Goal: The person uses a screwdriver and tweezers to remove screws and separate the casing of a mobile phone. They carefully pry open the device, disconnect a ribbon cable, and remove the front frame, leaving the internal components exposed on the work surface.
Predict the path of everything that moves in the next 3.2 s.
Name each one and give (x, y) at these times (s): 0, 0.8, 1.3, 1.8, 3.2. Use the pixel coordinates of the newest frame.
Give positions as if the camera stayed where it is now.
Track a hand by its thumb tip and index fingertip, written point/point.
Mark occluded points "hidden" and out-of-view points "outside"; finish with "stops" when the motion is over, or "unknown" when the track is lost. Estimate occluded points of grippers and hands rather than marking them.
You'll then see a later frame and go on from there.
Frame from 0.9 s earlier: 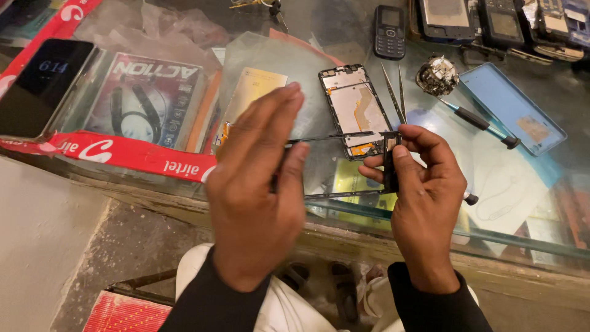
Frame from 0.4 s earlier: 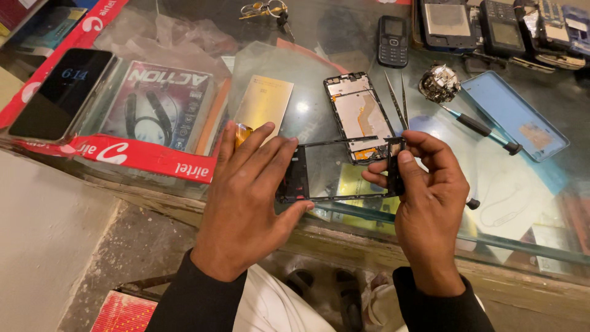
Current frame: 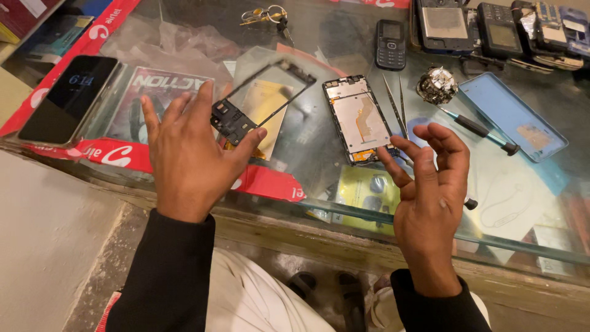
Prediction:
opened phone with exposed internals: (358, 118) (362, 127) (363, 124) (366, 133) (366, 143)
white screwdriver with black cap: (468, 203) (468, 203) (438, 179) (459, 199) (460, 247)
left hand: (261, 129)/(208, 81) (338, 182)/(342, 165) (341, 168)/(340, 154) (364, 183)/(363, 158) (376, 197)/(379, 174)
right hand: (426, 150)/(431, 129) (420, 172)/(432, 158) (440, 184)/(447, 173) (461, 210)/(470, 197) (433, 221)/(436, 212)

